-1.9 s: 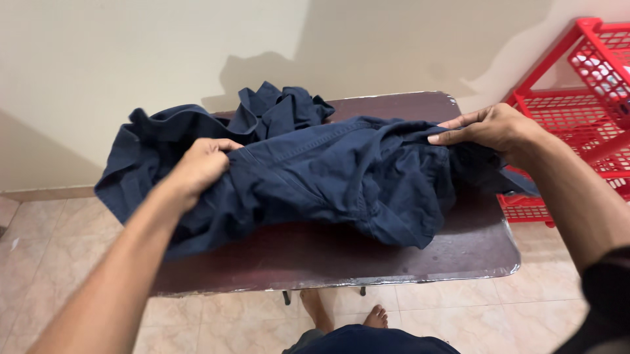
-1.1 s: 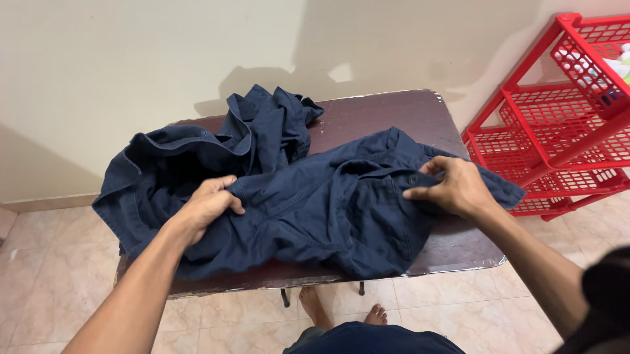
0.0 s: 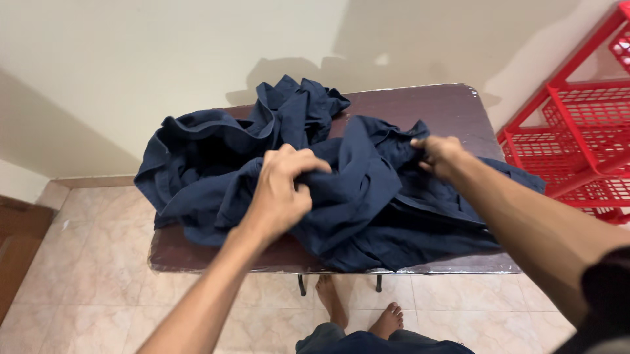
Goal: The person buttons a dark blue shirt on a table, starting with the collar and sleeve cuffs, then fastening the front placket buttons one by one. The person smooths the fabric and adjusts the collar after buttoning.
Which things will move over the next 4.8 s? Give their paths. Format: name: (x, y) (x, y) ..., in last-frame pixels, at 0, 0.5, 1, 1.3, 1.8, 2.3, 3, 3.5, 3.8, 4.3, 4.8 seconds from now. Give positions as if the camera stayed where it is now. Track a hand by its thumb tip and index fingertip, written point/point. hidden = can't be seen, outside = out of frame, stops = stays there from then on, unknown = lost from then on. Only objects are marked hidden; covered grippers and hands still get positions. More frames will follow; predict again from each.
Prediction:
dark blue button-up shirt: (325, 197) (321, 205) (319, 196) (308, 199) (318, 200) (360, 195) (344, 186) (336, 202) (327, 202) (331, 206) (342, 196)
left hand: (297, 188)/(321, 174) (285, 320)/(309, 299) (281, 225)/(264, 218) (200, 225)/(208, 248) (188, 200)/(176, 238) (241, 194)/(228, 216) (187, 104)/(194, 101) (246, 139)/(255, 130) (228, 126)/(234, 113) (189, 165)/(191, 174) (171, 164)/(186, 176)
right hand: (408, 137)/(415, 144) (547, 260)/(540, 257) (419, 238)/(409, 208) (443, 152)/(434, 166) (449, 185)/(455, 170) (532, 174)/(556, 152) (508, 109)/(520, 107) (344, 156)/(340, 95) (323, 173)/(317, 146) (347, 191)/(341, 173) (241, 265)/(248, 263)

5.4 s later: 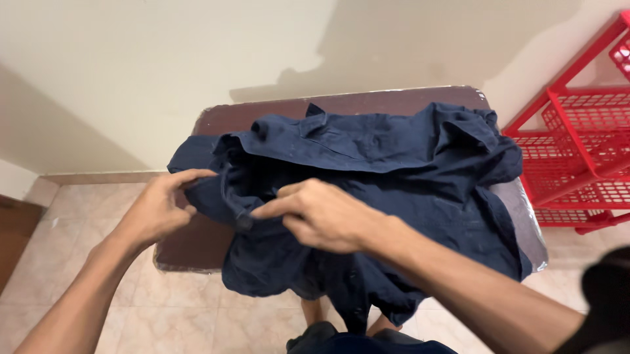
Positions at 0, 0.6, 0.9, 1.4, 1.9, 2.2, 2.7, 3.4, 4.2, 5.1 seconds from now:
dark blue button-up shirt: (369, 192) (332, 193) (329, 192) (337, 192) (332, 190) (328, 190) (314, 189) (306, 193) (298, 191) (292, 194)
left hand: (182, 206)/(203, 176) (211, 178)/(206, 178) (215, 141)/(227, 146) (215, 188)/(217, 183) (182, 209)/(184, 202) (225, 213)/(207, 201) (186, 177)/(196, 177) (202, 173)/(210, 177) (206, 171)/(211, 180) (210, 171)/(218, 179)
right hand: (291, 216)/(255, 208) (254, 195)/(259, 184) (245, 198)/(248, 188) (254, 188)/(260, 180) (247, 194)/(257, 190) (235, 190)/(243, 187) (204, 167)/(213, 159) (220, 165)/(225, 163) (217, 176)/(217, 180) (212, 159)/(220, 171)

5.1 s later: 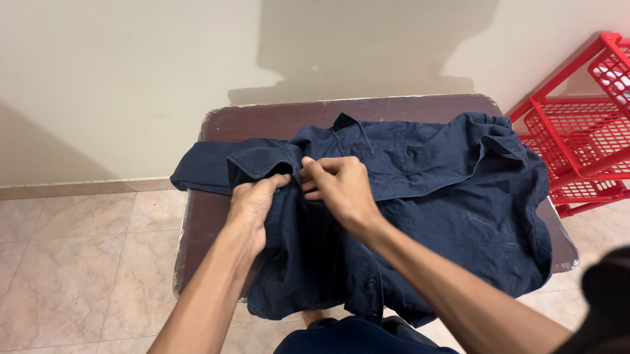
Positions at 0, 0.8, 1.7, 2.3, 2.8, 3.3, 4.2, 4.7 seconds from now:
dark blue button-up shirt: (384, 202) (404, 187) (407, 191) (379, 195) (376, 198) (375, 201) (384, 197) (383, 196)
left hand: (287, 177)/(286, 185) (299, 180)/(308, 188) (312, 168)/(314, 186) (301, 176)/(293, 187) (295, 174)/(290, 192) (294, 171)/(283, 180) (296, 168)/(296, 182) (297, 164)/(297, 172)
right hand: (302, 164)/(301, 177) (313, 174)/(318, 183) (321, 177)/(321, 182) (302, 180)/(308, 181) (302, 185)/(306, 184) (296, 180)/(304, 181) (310, 181)/(308, 181) (307, 184)/(311, 183)

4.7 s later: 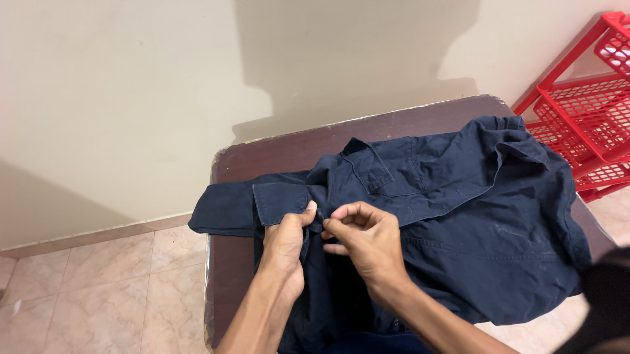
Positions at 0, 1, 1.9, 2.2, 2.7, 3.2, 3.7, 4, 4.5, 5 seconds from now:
dark blue button-up shirt: (408, 224) (414, 224) (408, 226) (406, 224) (408, 221) (407, 221) (414, 214) (412, 218) (420, 208) (409, 219)
left hand: (314, 202)/(314, 207) (321, 212)/(317, 216) (321, 208)/(317, 214) (314, 206)/(310, 215) (317, 207)/(307, 207) (315, 204)/(314, 208) (317, 215)/(314, 209) (312, 212)/(309, 210) (306, 208)/(299, 201) (293, 173)/(287, 163)
right hand: (328, 221)/(331, 220) (328, 209)/(331, 213) (321, 210)/(333, 215) (320, 207)/(327, 214) (316, 215)/(335, 226) (329, 205)/(331, 221) (332, 202)/(334, 220) (327, 202)/(326, 214) (337, 204)/(334, 198) (358, 233)/(356, 223)

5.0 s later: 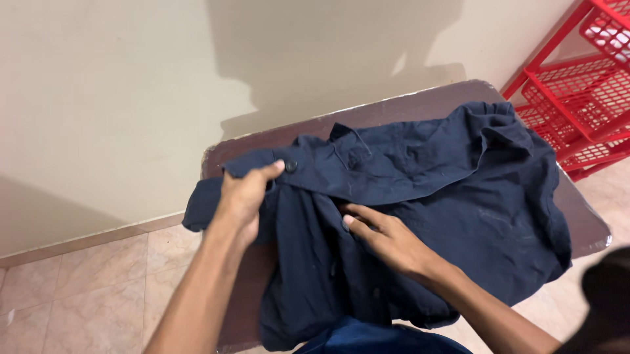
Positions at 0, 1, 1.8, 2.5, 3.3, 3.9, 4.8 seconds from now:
dark blue button-up shirt: (399, 208) (401, 213) (416, 211) (414, 212) (414, 213) (419, 213) (411, 211)
left hand: (281, 166)/(275, 157) (271, 181)/(261, 169) (327, 162)/(324, 155) (330, 174)/(330, 179) (332, 184)/(337, 174) (331, 187)/(328, 179) (321, 201)/(331, 196)
right hand: (348, 225)/(347, 215) (320, 206)/(330, 199) (336, 195)/(335, 193) (341, 183)/(347, 192) (338, 194)/(347, 198) (338, 198)/(341, 192) (332, 212)/(337, 199)

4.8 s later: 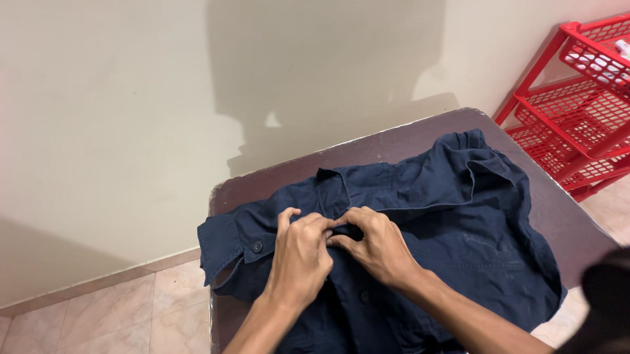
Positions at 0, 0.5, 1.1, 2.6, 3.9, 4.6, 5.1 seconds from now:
dark blue button-up shirt: (408, 236) (407, 235) (405, 236) (398, 232) (380, 256) (372, 263) (373, 258)
left hand: (323, 231)/(332, 225) (318, 227)/(324, 221) (322, 221)/(323, 219) (333, 202)/(332, 194) (321, 183)/(324, 172) (304, 209)/(307, 197) (324, 214)/(316, 221)
right hand: (334, 240)/(338, 227) (328, 235)/(335, 225) (331, 226)/(340, 223) (354, 273)/(347, 249) (372, 351)/(405, 307) (488, 189)/(470, 180) (393, 239)/(387, 230)

